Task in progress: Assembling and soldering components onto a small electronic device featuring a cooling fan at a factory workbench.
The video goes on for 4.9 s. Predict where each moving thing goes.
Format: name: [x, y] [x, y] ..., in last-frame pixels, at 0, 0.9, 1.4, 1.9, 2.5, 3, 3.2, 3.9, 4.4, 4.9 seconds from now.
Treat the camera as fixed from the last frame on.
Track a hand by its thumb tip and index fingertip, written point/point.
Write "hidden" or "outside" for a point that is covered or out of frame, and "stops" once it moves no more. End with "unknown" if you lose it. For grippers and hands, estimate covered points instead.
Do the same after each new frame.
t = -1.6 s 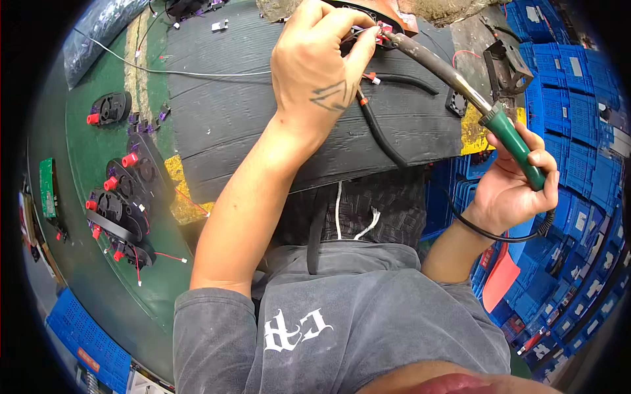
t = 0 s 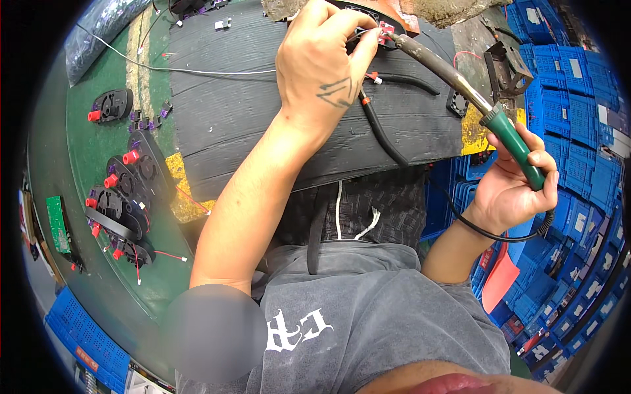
green-handled soldering iron: [478, 102] [478, 102] [477, 103] [479, 102] [483, 107] [490, 108] [480, 108] [476, 112] stops
black oval fan module with red switch: [367, 22] [367, 24] [369, 25] [370, 26] [370, 26] [370, 26] [370, 26] [344, 21] [256, 95] [106, 10]
long silver solder wire: [195, 71] [198, 72] [200, 72] [196, 74] [199, 73] [188, 69] [178, 73] [171, 75] stops
left hand: [382, 29]/[377, 18] [377, 33]/[375, 23] [378, 31]/[377, 20] [372, 23]/[369, 14] [370, 21]/[367, 12] [374, 14]/[374, 1] [369, 35]/[362, 12] [335, 37]/[351, 5] [267, 155]/[255, 65] unknown
right hand: [556, 176]/[532, 154] [558, 175]/[532, 152] [557, 175]/[532, 154] [557, 176]/[533, 154] [558, 181]/[534, 158] [544, 186]/[532, 166] [527, 180]/[518, 162] [514, 174]/[503, 156] stops

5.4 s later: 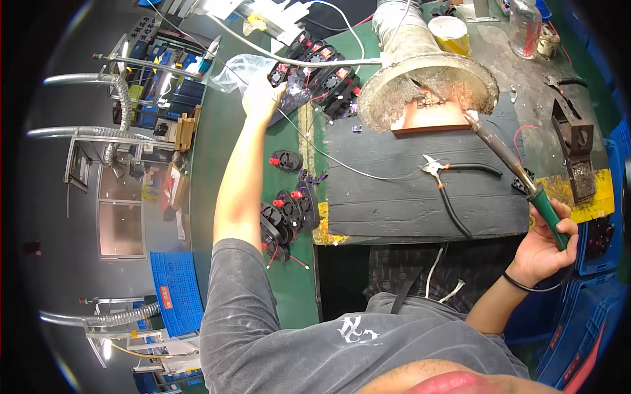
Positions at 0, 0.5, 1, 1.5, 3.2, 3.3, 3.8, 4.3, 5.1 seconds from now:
green-handled soldering iron: [524, 178] [511, 180] [508, 176] [506, 177] [525, 177] [525, 179] [541, 190] stops
black oval fan module with red switch: [279, 74] [282, 51] [282, 43] [290, 40] hidden hidden hidden hidden hidden
black oval fan module with red switch: [287, 161] [287, 161] [287, 161] [287, 161] [281, 145] [293, 151] [422, 136] [433, 136] [435, 131]
left hand: [285, 84]/[269, 76] [288, 64]/[273, 54] [286, 54]/[273, 41] [288, 48]/[277, 37] [287, 160]/[283, 137] [300, 167]/[296, 138] [422, 157]/[411, 114] [430, 153]/[419, 122] [428, 147]/[412, 116]
right hand: [575, 235]/[559, 226] [571, 229]/[550, 223] [569, 226]/[547, 221] [568, 226]/[546, 219] [577, 236]/[563, 224] [576, 237]/[561, 223] [583, 254]/[570, 239] stops

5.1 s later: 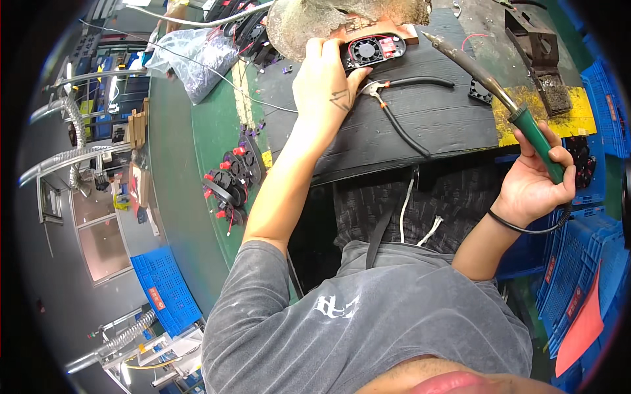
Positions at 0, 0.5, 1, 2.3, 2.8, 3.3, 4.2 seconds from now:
green-handled soldering iron: [506, 100] [505, 98] [504, 95] [512, 67] [486, 65] [484, 65] hidden
left hand: [366, 70]/[342, 41] [372, 98]/[361, 80] [360, 106]/[359, 100] [353, 41]/[348, 37] [348, 41]/[343, 37] [344, 40]/[339, 36] [345, 41]/[342, 28]
right hand: [572, 169]/[553, 150] [573, 168]/[552, 147] [575, 169]/[553, 146] [608, 137]/[568, 112] [582, 111]/[542, 99] [585, 113]/[540, 96] unknown

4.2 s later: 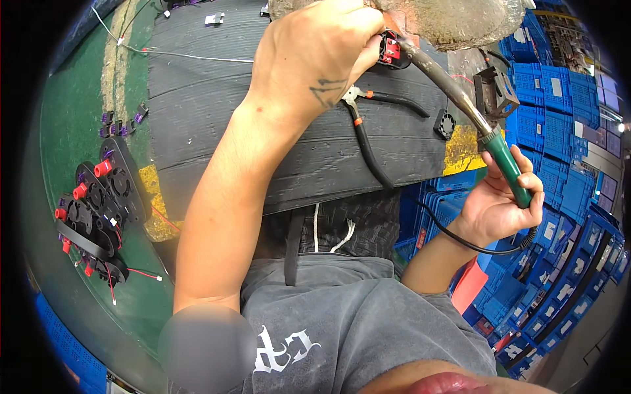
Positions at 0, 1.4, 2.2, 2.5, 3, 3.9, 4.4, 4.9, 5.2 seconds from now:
long silver solder wire: [182, 55] [193, 49] [191, 50] [190, 50] [196, 49] [196, 52] stops
left hand: [402, 35]/[422, 23] [406, 39]/[414, 36] [409, 32]/[431, 24] [411, 36]/[417, 30] [396, 46]/[390, 44] [408, 46]/[402, 45] [413, 46]/[410, 44] [413, 42]/[409, 38] [415, 43]/[408, 37]

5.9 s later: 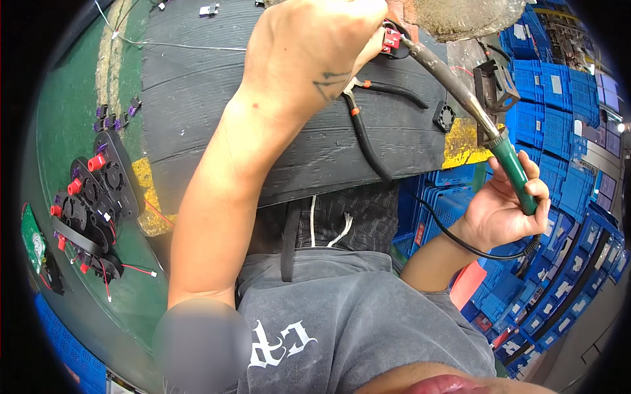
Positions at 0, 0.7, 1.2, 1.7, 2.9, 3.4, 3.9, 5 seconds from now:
long silver solder wire: [179, 46] [189, 43] [180, 50] [191, 42] [187, 45] [192, 42] [195, 39] [187, 44]
left hand: [416, 28]/[402, 23] [412, 37]/[410, 32] [413, 34]/[429, 31] [410, 33]/[429, 33] [405, 33]/[425, 31] [409, 36]/[432, 34] [410, 36]/[429, 34] [394, 36]/[396, 32]

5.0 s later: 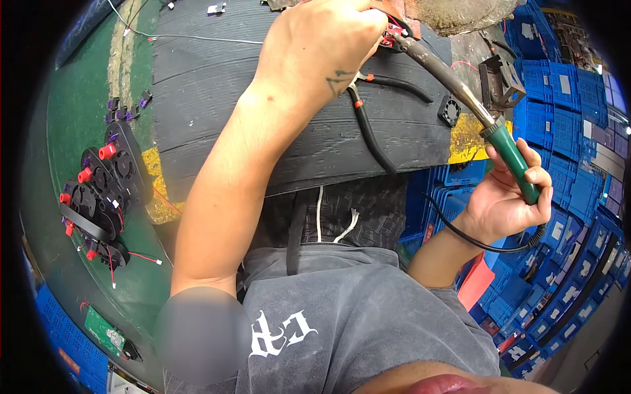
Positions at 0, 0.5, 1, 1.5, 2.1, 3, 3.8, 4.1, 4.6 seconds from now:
green-handled soldering iron: [478, 110] [475, 109] [475, 112] [481, 118] [480, 151] [484, 156] [480, 151] [482, 153] [494, 127]
long silver solder wire: [194, 37] [189, 43] [195, 43] [196, 55] [184, 50] stops
left hand: [391, 29]/[394, 26] [390, 30]/[394, 25] [380, 6]/outside [355, 17]/outside [332, 30]/outside unknown
right hand: [551, 193]/[529, 173] [550, 191]/[527, 172] [545, 192]/[525, 173] [530, 187]/[520, 172] [500, 189]/[499, 192] [498, 205]/[500, 205] [499, 198]/[499, 195] [501, 200]/[502, 198] [509, 180]/[508, 172]

